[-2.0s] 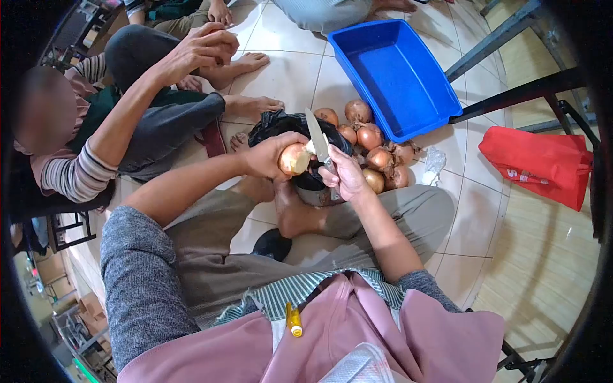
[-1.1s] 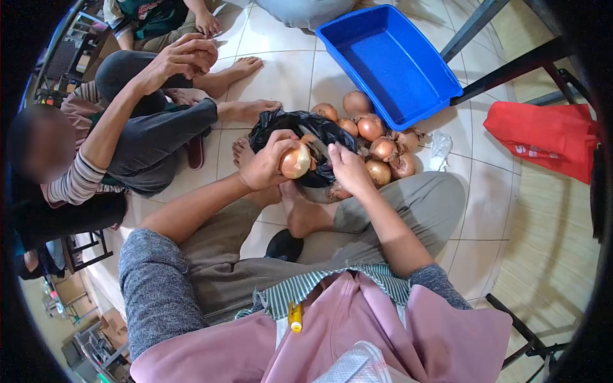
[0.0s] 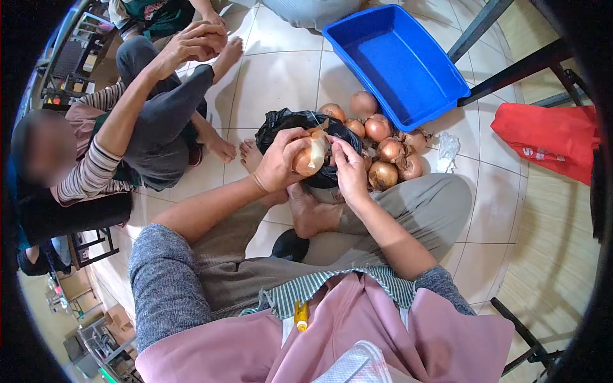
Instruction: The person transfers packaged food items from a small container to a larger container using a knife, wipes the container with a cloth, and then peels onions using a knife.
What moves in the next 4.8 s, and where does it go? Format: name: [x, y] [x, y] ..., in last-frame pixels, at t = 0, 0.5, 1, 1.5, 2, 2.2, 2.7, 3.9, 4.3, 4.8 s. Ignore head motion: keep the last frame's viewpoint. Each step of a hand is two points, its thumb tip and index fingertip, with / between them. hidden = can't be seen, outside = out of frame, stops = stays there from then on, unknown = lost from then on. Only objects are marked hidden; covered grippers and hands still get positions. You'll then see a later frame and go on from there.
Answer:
kitchen knife: [330, 144] [333, 138] [322, 138] [314, 143] [311, 141] [319, 143] [313, 145] [353, 134] [342, 136] [356, 133]
partly peeled onion: [308, 156] [290, 137] [295, 144] [294, 147] [297, 146] [300, 146] [302, 143] [296, 146] [310, 154] [298, 156]
left hand: [309, 168]/[309, 141] [306, 158]/[284, 119] [308, 163]/[292, 125] [314, 162]/[291, 126] [314, 162]/[295, 127] [314, 164]/[297, 127] [317, 158]/[297, 124] [318, 167]/[292, 128] [309, 144]/[299, 131] [286, 146]/[302, 138]
right hand: [334, 144]/[326, 138] [340, 142]/[333, 138] [334, 146]/[331, 138] [317, 154]/[312, 140] [319, 152]/[314, 140] [326, 146]/[321, 136] [320, 153]/[319, 139] [361, 132]/[343, 134] [331, 149]/[326, 153] [342, 143]/[339, 153]

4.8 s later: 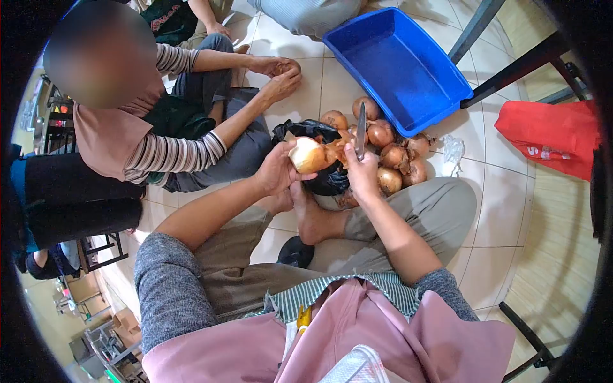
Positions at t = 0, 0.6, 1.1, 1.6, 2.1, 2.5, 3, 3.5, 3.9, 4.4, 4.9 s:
kitchen knife: [361, 136] [338, 151] [302, 155] [327, 143] [346, 134] [355, 127] [375, 118] [381, 117] [371, 114] [384, 110] [339, 139]
partly peeled onion: [307, 155] [293, 162] [288, 160] [310, 158] [308, 119] [314, 93] [261, 79] stops
large brown onion: [289, 70] [289, 70] [289, 70] [289, 70] [289, 70] [289, 70] [289, 70] [289, 70] [283, 68] [328, 87] [287, 156]
left hand: [297, 146]/[311, 140] [301, 166]/[302, 143] [307, 167]/[297, 141] [323, 175]/[311, 145] [321, 137]/[303, 109] [324, 104]/[308, 86] [344, 132]/[338, 113] [329, 92]/[316, 76] [301, 74]/[288, 64] [334, 111]/[332, 76] [325, 163]/[314, 122]
right hand: [348, 145]/[346, 154] [328, 158]/[336, 148] [316, 165]/[312, 149] [334, 146]/[326, 139] [353, 133]/[342, 136] [364, 133]/[352, 135] [361, 132]/[364, 124] [368, 133]/[371, 124] [364, 128]/[363, 118] [371, 122]/[375, 111] [333, 148]/[325, 154]

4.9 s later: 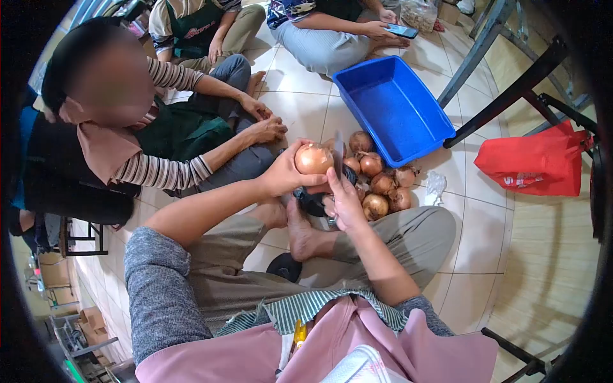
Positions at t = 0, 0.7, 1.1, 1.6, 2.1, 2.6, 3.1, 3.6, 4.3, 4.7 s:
kitchen knife: [338, 163] [306, 176] [312, 172] [312, 175] [320, 166] [321, 165] [320, 166] [318, 162] [322, 166] [317, 166]
large brown onion: [313, 161] [303, 170] [315, 174] [310, 168] [318, 159] [326, 167] [322, 163] [323, 169] [318, 174] [317, 169]
left hand: [325, 182]/[318, 146] [311, 195]/[302, 162] [318, 199]/[311, 163] [305, 193]/[310, 162] [322, 185]/[313, 152] [323, 192]/[319, 161] [318, 187]/[317, 159] [315, 182]/[317, 168] [312, 195]/[318, 170] [313, 188]/[317, 165]
right hand: [333, 170]/[324, 176] [316, 188]/[322, 169] [321, 185]/[327, 173] [322, 186]/[324, 164] [330, 177]/[331, 163] [329, 180]/[332, 167] [329, 181]/[329, 166] [332, 180]/[332, 160] [335, 173]/[323, 169] [329, 180]/[324, 167]

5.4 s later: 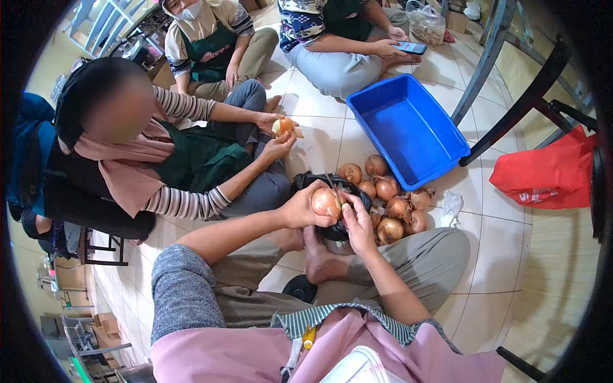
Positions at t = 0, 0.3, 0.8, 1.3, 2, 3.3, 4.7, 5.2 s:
kitchen knife: [337, 194] [339, 204] [341, 201] [361, 193] [340, 201] [337, 198] [336, 198] [348, 189]
large brown onion: [327, 203] [316, 213] [322, 212] [321, 217] [326, 207] stops
left hand: [333, 223]/[332, 192] [309, 232]/[331, 203] [325, 231]/[331, 199] [321, 240]/[331, 203] [317, 190]/[326, 189] [321, 191]/[324, 186] [319, 189]/[328, 187] [323, 204]/[325, 186]
right hand: [345, 203]/[341, 191] [351, 209]/[341, 212] [351, 205]/[344, 208] [368, 198]/[362, 201] [348, 206]/[340, 197] [345, 210]/[347, 196] [344, 212]/[344, 197] [358, 202]/[351, 193]

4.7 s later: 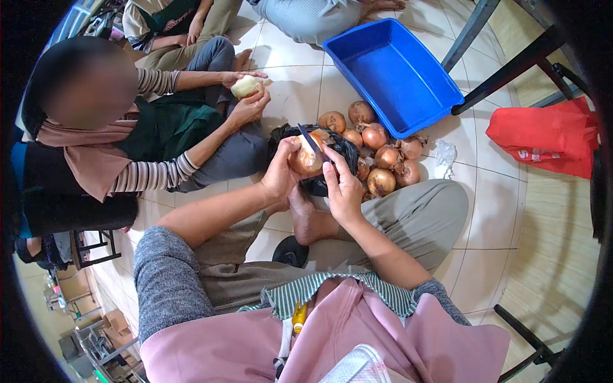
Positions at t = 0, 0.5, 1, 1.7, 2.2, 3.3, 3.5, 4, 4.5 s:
kitchen knife: [317, 149] [331, 138] [346, 147] [324, 150] [308, 154] [307, 159] [307, 157] [328, 155] [311, 155]
large brown onion: [306, 156] [305, 156] [310, 181] [303, 156] [303, 160] [305, 156] [305, 157] [307, 158] [307, 166]
left hand: [296, 142]/[307, 139] [302, 159]/[303, 137] [306, 193]/[313, 156] [290, 139]/[311, 141] [290, 141]/[312, 144] [291, 141]/[305, 139] [290, 141]/[303, 139] [297, 146]/[306, 141] [302, 155]/[307, 147]
right hand: [328, 165]/[326, 149] [343, 153]/[334, 144] [354, 142]/[347, 138] [332, 159]/[333, 150] [321, 165]/[320, 146] [317, 171]/[330, 148] [318, 168]/[326, 148] [333, 156]/[328, 144] [324, 163]/[320, 154]

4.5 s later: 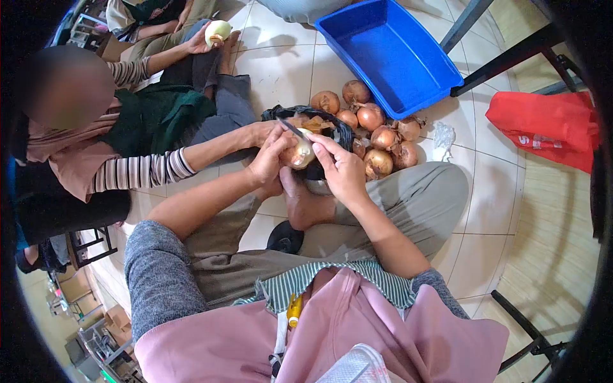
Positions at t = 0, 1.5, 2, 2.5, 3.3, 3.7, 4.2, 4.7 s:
kitchen knife: [303, 137] [336, 128] [301, 139] [325, 133] [313, 121] [308, 122] [302, 132] [302, 131]
large brown onion: [299, 149] [303, 144] [298, 149] [301, 150] [291, 134] [297, 135] [297, 146] [296, 134]
left hand: [293, 138]/[298, 129] [305, 142]/[302, 125] [298, 147]/[300, 128] [302, 152]/[304, 131] [285, 127]/[288, 116] [303, 139]/[298, 127] [300, 161]/[301, 130] [304, 148]/[296, 119]
right hand: [317, 146]/[313, 136] [339, 133]/[331, 121] [318, 150]/[316, 132] [330, 131]/[323, 122] [304, 133]/[306, 127] [316, 139]/[325, 115] [315, 143]/[313, 130] [313, 146]/[316, 123]

